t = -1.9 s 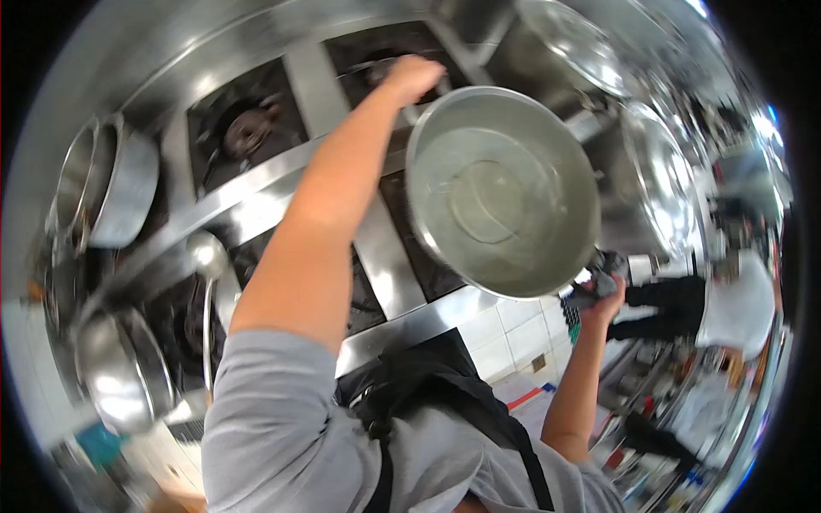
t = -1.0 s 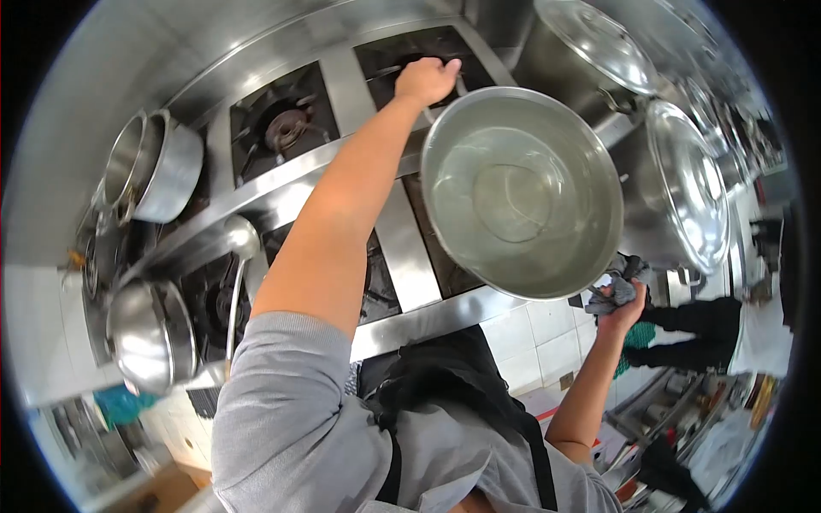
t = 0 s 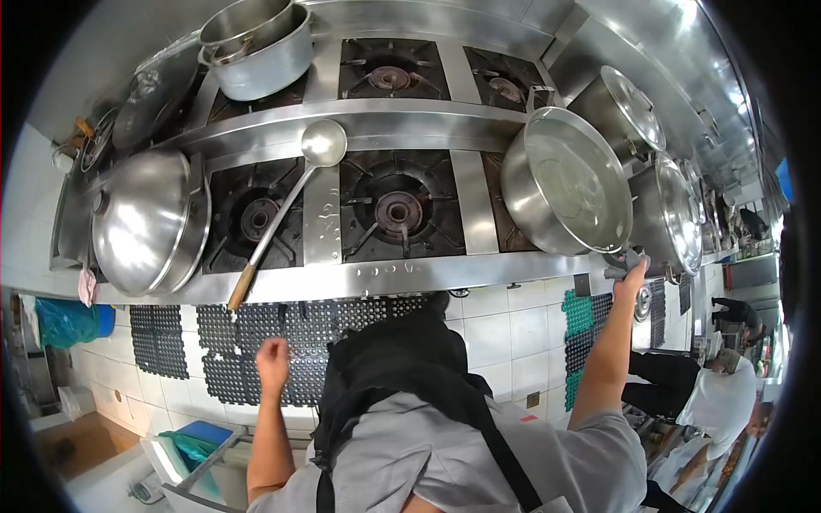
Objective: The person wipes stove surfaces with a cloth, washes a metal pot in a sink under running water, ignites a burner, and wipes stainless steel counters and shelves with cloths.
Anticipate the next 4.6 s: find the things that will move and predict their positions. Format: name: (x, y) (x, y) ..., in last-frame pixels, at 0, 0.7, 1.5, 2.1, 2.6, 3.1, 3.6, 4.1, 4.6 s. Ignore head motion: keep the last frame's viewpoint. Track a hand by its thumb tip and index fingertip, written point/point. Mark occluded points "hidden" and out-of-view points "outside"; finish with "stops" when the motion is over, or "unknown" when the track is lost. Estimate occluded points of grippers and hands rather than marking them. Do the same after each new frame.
gray cloth: (625, 264) (502, 300) (466, 222) (442, 238) (463, 241) (481, 231) (481, 234) (478, 233) (464, 70)
steel ladle with wooden handle: (289, 205) (289, 205) (290, 204) (253, 206) (237, 217) (228, 208) stops
left hand: (284, 342)/(286, 345) (244, 348)/(247, 352) (250, 280)/(234, 267) (233, 295)/(223, 297) (239, 299)/(229, 304) (238, 276)/(223, 273) (271, 240)/(264, 240) (289, 218)/(283, 219) (277, 272)/(275, 285)
right hand: (642, 255)/(632, 250) (509, 295)/(507, 288) (474, 236)/(477, 212) (450, 251)/(456, 224) (470, 254)/(477, 230) (485, 251)/(497, 226) (478, 259)/(492, 233) (477, 257)/(490, 232) (475, 69)/(475, 67)

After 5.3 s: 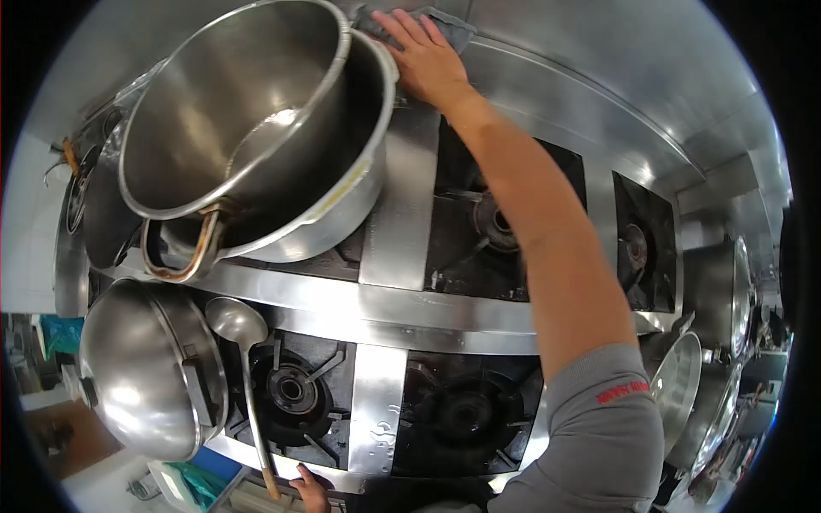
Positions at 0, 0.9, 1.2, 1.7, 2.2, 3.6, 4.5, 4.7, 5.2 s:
gray cloth: (423, 28) (416, 58) (568, 136) (506, 172) (401, 237) (616, 330) (304, 345) (375, 344) (551, 399)
left hand: (294, 466)/(297, 469) (313, 481)/(302, 465) (312, 479)/(302, 465) (300, 467)/(295, 472) (302, 464)/(293, 469) (281, 466)/(282, 471) (282, 464)/(276, 462) (282, 467)/(278, 465) (284, 467)/(273, 469)
right hand: (396, 58)/(366, 33) (413, 93)/(392, 89) (589, 153)/(569, 135) (387, 119)/(386, 112) (365, 284)/(375, 245) (603, 339)/(628, 329) (311, 366)/(291, 352) (397, 357)/(377, 345) (541, 420)/(547, 399)

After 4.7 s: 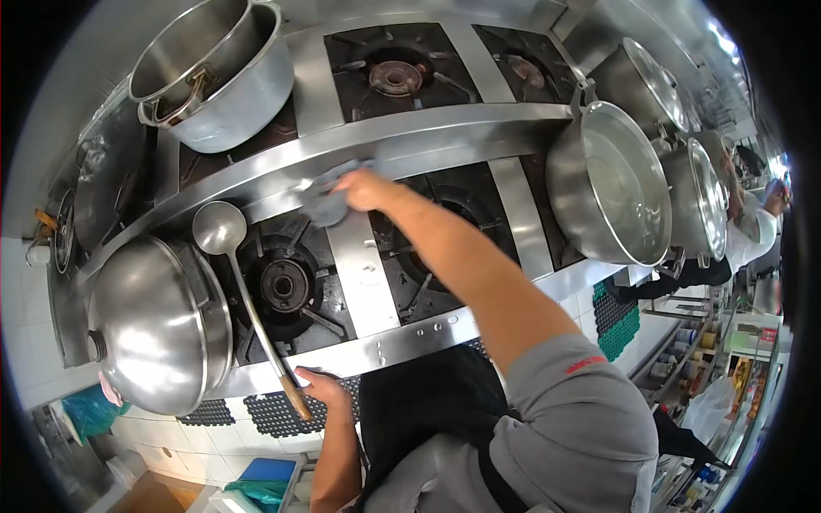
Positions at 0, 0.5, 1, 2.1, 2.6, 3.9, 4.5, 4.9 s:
gray cloth: (331, 194) (511, 197) (407, 346) (347, 193) (381, 364) (363, 342) (403, 165) (276, 203)
left hand: (297, 368)/(299, 383) (298, 366)/(294, 385) (317, 386)/(331, 385) (327, 453)/(333, 451) (322, 475)/(327, 477) (325, 461)/(329, 463) (357, 484)/(362, 484) (346, 468)/(350, 469)
right hand: (352, 196)/(334, 196) (515, 222)/(508, 200) (387, 371)/(389, 353) (309, 219)/(312, 186) (382, 388)/(368, 372) (369, 367)/(362, 335) (403, 176)/(405, 172) (265, 212)/(265, 201)

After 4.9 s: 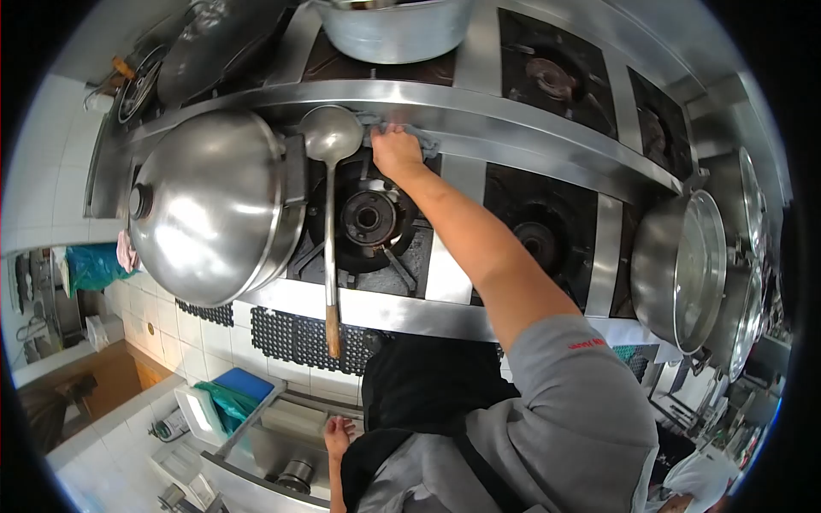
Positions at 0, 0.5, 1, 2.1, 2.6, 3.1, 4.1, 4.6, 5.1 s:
gray cloth: (400, 136) (542, 161) (442, 237) (375, 331) (621, 331) (596, 382) (438, 285) (444, 294) (444, 294)
left hand: (340, 417)/(343, 419) (316, 410)/(319, 414) (317, 419)/(319, 421) (284, 416)/(284, 417) (332, 413)/(332, 413) (372, 448)/(370, 448) (293, 430)/(298, 434) (307, 415)/(309, 415) (327, 427)/(331, 428)
right hand: (387, 139)/(389, 129) (557, 172)/(547, 160) (438, 271)/(431, 251) (389, 366)/(375, 352) (608, 356)/(617, 341) (606, 392)/(605, 382) (422, 325)/(429, 300) outside outside

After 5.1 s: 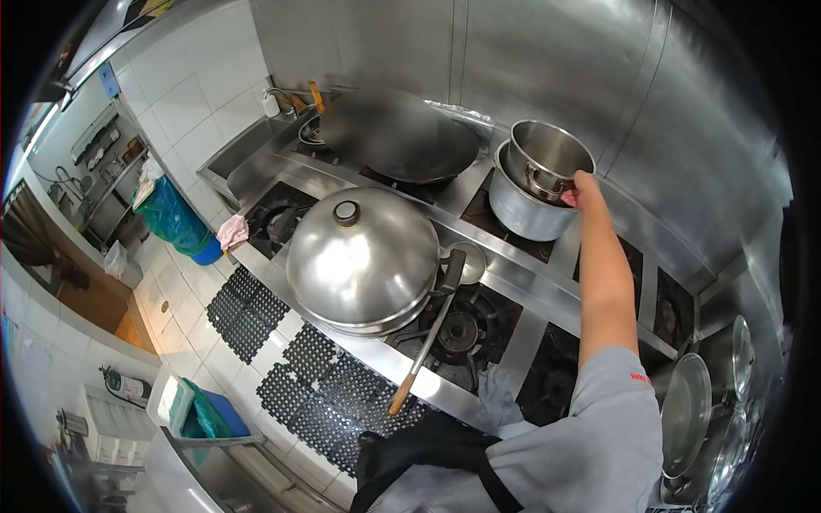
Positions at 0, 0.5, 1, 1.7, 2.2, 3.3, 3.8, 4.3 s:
small steel pot with brass handles: (550, 158) (486, 56) (175, 300) (149, 260) (157, 204) (266, 150) (279, 185) (274, 173)
left hand: (323, 480)/(324, 483) (309, 474)/(310, 477) (182, 399)/(190, 396) (139, 285)/(140, 282) (138, 215)/(136, 214) (245, 144)/(248, 145) (262, 179)/(262, 181) (261, 169)/(261, 171)
right hand: (572, 178)/(565, 183) (561, 86)/(551, 80) (145, 259)/(146, 251) (137, 226)/(138, 222) (168, 168)/(171, 162) (251, 118)/(256, 118) (303, 117)/(308, 117) (315, 118)/(323, 112)

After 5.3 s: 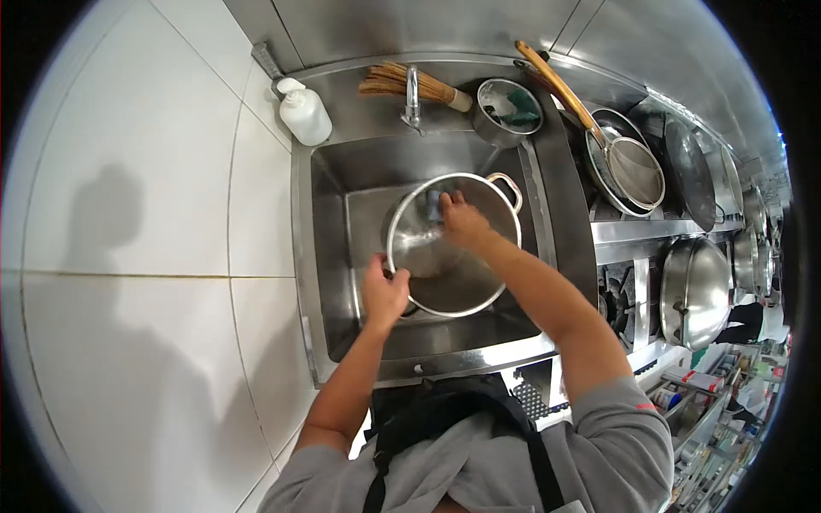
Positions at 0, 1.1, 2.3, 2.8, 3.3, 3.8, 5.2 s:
small steel pot with brass handles: (453, 244) (456, 261) (436, 273) (424, 249) (424, 260) (411, 243) (417, 226)
gray scouring sponge: (437, 205) hidden (410, 285) (411, 282) (423, 277) (491, 102) (506, 110)
left hand: (401, 271)/(389, 256) (399, 277)/(381, 260) (369, 293)/(358, 260) (362, 290)/(362, 269) (361, 289)/(354, 259) (377, 271)/(371, 269) (403, 254)/(389, 261)
right hand: (441, 232)/(448, 211) (433, 289)/(430, 277) (435, 304)/(425, 292) (435, 297)/(431, 289) (448, 290)/(430, 286) (491, 104)/(485, 95) (405, 192)/(403, 193)

